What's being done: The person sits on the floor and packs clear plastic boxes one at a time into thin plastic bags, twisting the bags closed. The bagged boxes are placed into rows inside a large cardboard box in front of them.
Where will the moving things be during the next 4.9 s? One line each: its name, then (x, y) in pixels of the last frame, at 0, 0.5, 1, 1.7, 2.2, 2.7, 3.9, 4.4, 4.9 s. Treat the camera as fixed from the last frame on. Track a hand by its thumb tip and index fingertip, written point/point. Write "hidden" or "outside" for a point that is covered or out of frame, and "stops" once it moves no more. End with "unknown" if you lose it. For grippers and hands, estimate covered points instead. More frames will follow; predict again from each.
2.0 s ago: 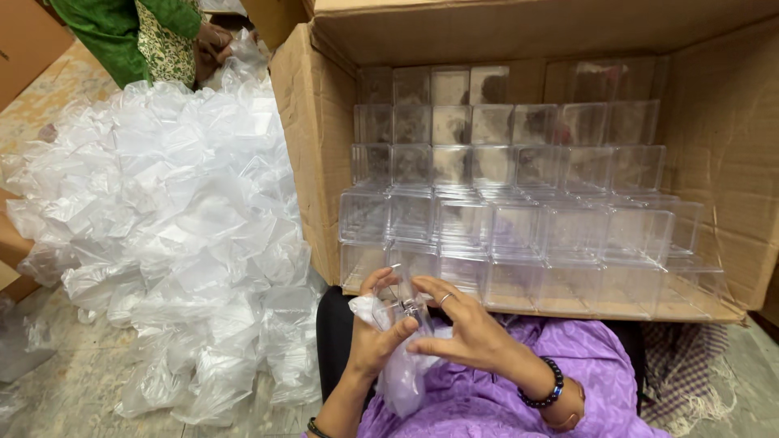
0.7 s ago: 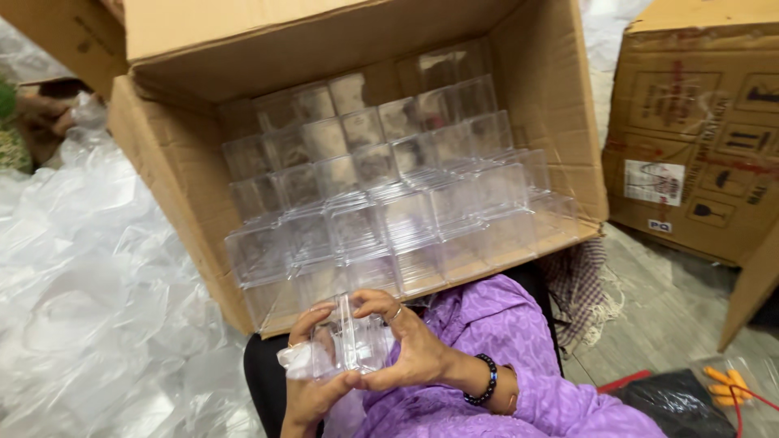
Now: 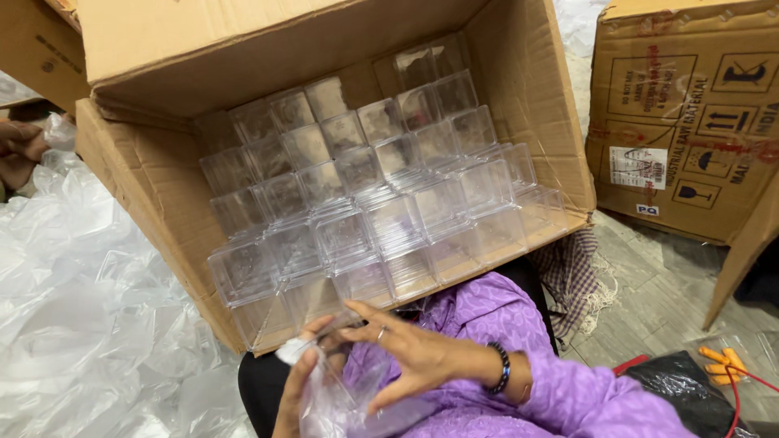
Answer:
bunch of thin plastic bags: (326, 392) (330, 421) (323, 418) (311, 417) (281, 366) (283, 338) hidden hidden (247, 430)
clear plastic box: (341, 335) (359, 347) (345, 328) (333, 341) (319, 232) (324, 244) (316, 298) (316, 298) hidden
clear plastic box: (415, 67) (415, 67) (415, 67) (415, 67) (415, 67) (415, 67) (423, 65) (417, 70) (459, 79)
left hand: (317, 354)/(331, 321) (370, 386)/(324, 319) (351, 371)/(308, 308) (280, 392)/(280, 315) (260, 315)/(235, 313) (282, 278)/(238, 281) unknown
right hand: (380, 413)/(349, 335) (375, 390)/(355, 323) (359, 379)/(341, 315) (341, 340)/(330, 314) (322, 244)/(314, 207) (321, 252)/(311, 225) (391, 82)/(424, 39) (399, 88)/(417, 39) (448, 89)/(483, 28)

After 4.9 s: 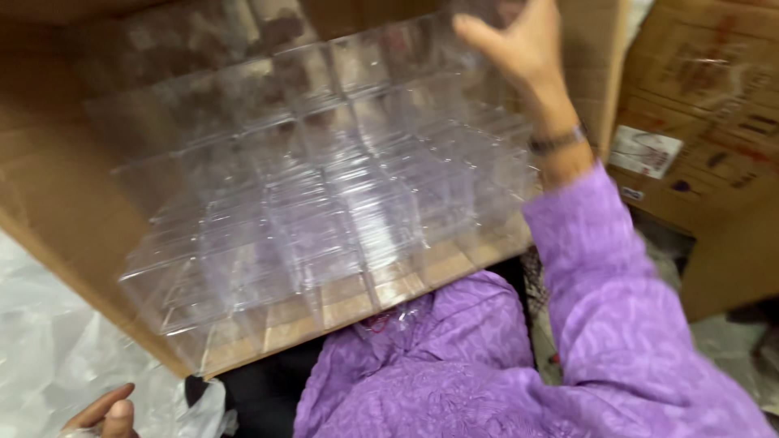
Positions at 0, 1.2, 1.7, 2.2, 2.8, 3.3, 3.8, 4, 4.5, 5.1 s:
bunch of thin plastic bags: (201, 416) (231, 428) (198, 381) (220, 356) (230, 413) (230, 437) (290, 431) (293, 437) (280, 428) (175, 310)
large open cardboard box: (323, 140) (323, 140) (368, 132) (344, 94) (350, 122) stops
left hand: (129, 397)/(133, 382) (224, 366)/(221, 364) (172, 323)/(161, 340) (197, 301)/(193, 306) (178, 355)/(205, 344) (162, 413)/(171, 374) (275, 377)/(274, 378) (274, 393)/(273, 393) (249, 368)/(271, 359) (129, 262)/(138, 248)
right hand: (461, 31)/outside (494, 231)/(504, 227) (437, 255)/(439, 251) (453, 223)/(458, 218) (435, 251)/(440, 240) (239, 433)/(224, 396) (308, 354)/(297, 342) (305, 345)/(305, 347) (282, 325)/(286, 337) (218, 233)/(220, 224)

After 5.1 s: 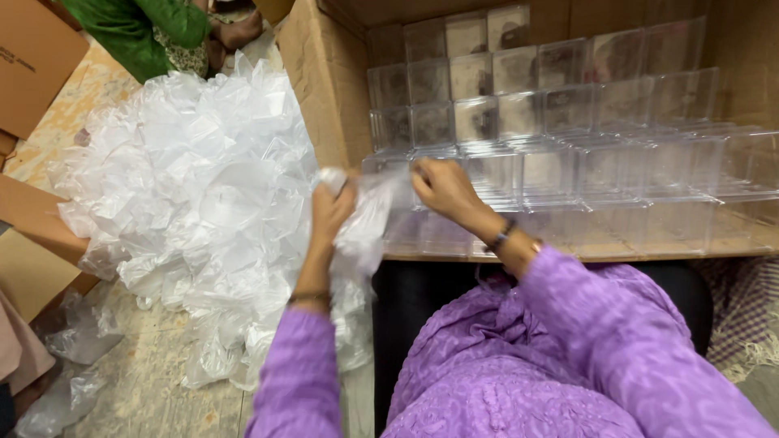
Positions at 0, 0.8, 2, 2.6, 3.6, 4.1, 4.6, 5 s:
bunch of thin plastic bags: (365, 225) (369, 300) (364, 351) (401, 306) (443, 319) (447, 320) (434, 346) (428, 324)
bagged clear plastic box: (387, 189) (392, 256) (339, 271) hidden hidden hidden hidden hidden
left hand: (351, 184)/(358, 178) (368, 261)/(376, 267) (326, 287)/(333, 280) (383, 261)/(383, 244) (443, 277)/(430, 277) (441, 277)/(439, 282) (422, 278)/(443, 287) (428, 262)/(429, 282)
right hand: (416, 176)/(417, 173) (422, 236)/(425, 242) (390, 313)/(391, 298) (410, 302)/(404, 271) (470, 265)/(465, 268) (469, 271)/(460, 267) (488, 244)/(485, 257) (453, 258)/(451, 263)

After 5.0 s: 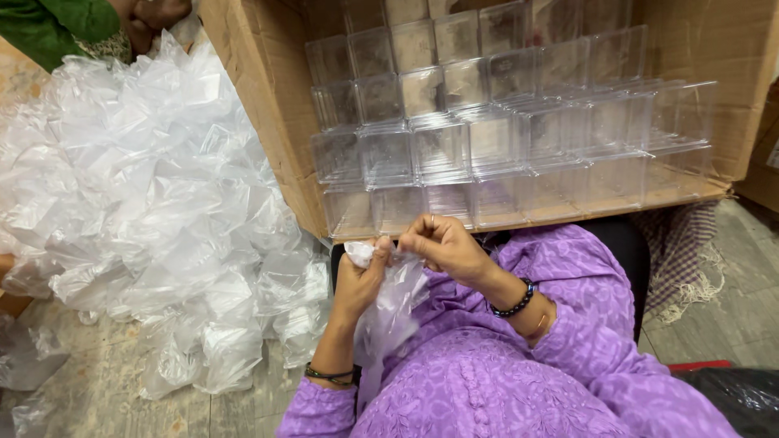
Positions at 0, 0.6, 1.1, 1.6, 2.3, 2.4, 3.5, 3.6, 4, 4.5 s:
bunch of thin plastic bags: (389, 304) (368, 257) (359, 218) (364, 364) (276, 224) (271, 218) (393, 295) (396, 290) (407, 302) (408, 211)
bagged clear plastic box: hidden hidden (326, 150) (355, 315) (219, 139) (221, 138) hidden hidden hidden hidden
left hand: (385, 242)/(388, 262) (347, 199)/(351, 194) (341, 150)/(341, 144) (345, 297)/(351, 288) (232, 146)/(218, 173) (240, 155)/(222, 174) (377, 251)/(379, 254) (387, 240)/(379, 257) (404, 244)/(399, 260) (397, 143)/(400, 143)
right hand: (409, 235)/(408, 240) (423, 177)/(420, 175) (405, 137)/(405, 148) (385, 286)/(395, 290) (406, 292)/(417, 291) (407, 286)/(417, 284) (415, 243)/(410, 238) (416, 239)/(414, 241) (427, 242)/(423, 247) (461, 139)/(463, 134)

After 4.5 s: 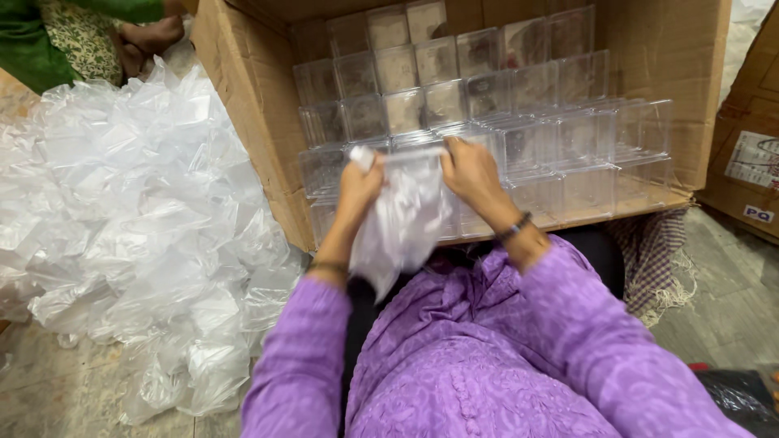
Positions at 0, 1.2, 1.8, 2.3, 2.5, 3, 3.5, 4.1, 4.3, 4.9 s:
bunch of thin plastic bags: (396, 225) (374, 396) (258, 238) (330, 279) (362, 287) (387, 292) (386, 313) (426, 206) (431, 215) (331, 316)
bagged clear plastic box: (414, 176) (407, 332) (217, 175) hidden hidden hidden hidden hidden hidden hidden
bagged clear plastic box: hidden hidden hidden hidden hidden hidden hidden (457, 157) (454, 161) (351, 319)
left hand: (383, 159)/(386, 159) (377, 331)/(390, 333) (218, 170)/(222, 196) (276, 251)/(273, 225) (324, 256)/(319, 238) (380, 250)/(377, 260) (388, 259)/(398, 261) (427, 143)/(429, 148) (435, 127)/(431, 148) (316, 268)/(325, 266)
right hand: (444, 155)/(446, 150) (367, 302)/(372, 303) (398, 292)/(399, 285) (334, 266)/(328, 238) (357, 259)/(365, 258) (402, 246)/(398, 247) (415, 244)/(413, 256) (489, 144)/(489, 140) (478, 134)/(483, 134) (352, 287)/(360, 294)

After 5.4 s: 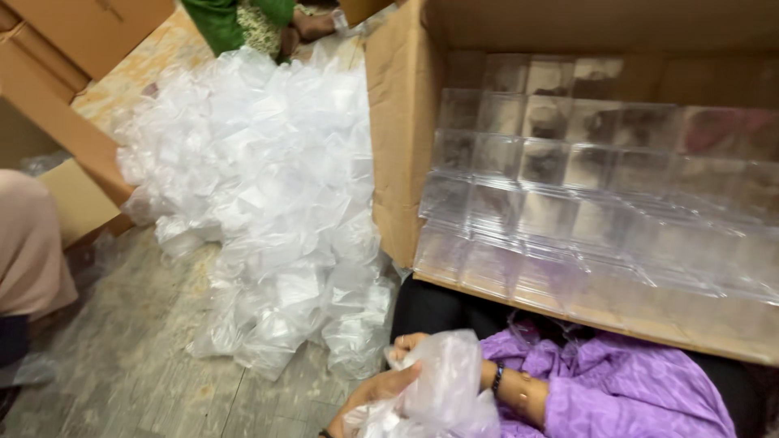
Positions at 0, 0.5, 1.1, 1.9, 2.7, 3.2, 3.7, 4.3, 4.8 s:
bunch of thin plastic bags: (396, 420) (357, 206) (412, 292) (466, 327) (509, 367) (605, 285) (412, 356) (392, 408) (368, 206)
bagged clear plastic box: (446, 371) (337, 131) hidden hidden hidden hidden hidden hidden hidden
bagged clear plastic box: hidden hidden hidden hidden hidden (642, 247) (429, 316) (425, 354) (336, 137)
left hand: (409, 371)/(427, 378) (339, 128)/(333, 155) (375, 237)/(384, 218) (476, 296)/(466, 292) (517, 298)/(523, 298) (621, 209)/(618, 225) (400, 283)/(404, 295) (403, 341)/(420, 347) (332, 125)/(345, 150)
right hand: (416, 325)/(412, 339) (452, 345)/(454, 342) (415, 292)/(419, 255) (493, 289)/(486, 291) (607, 335)/(601, 322) (694, 223)/(698, 225) (458, 301)/(459, 307) (429, 318)/(438, 327) (435, 357)/(436, 355)

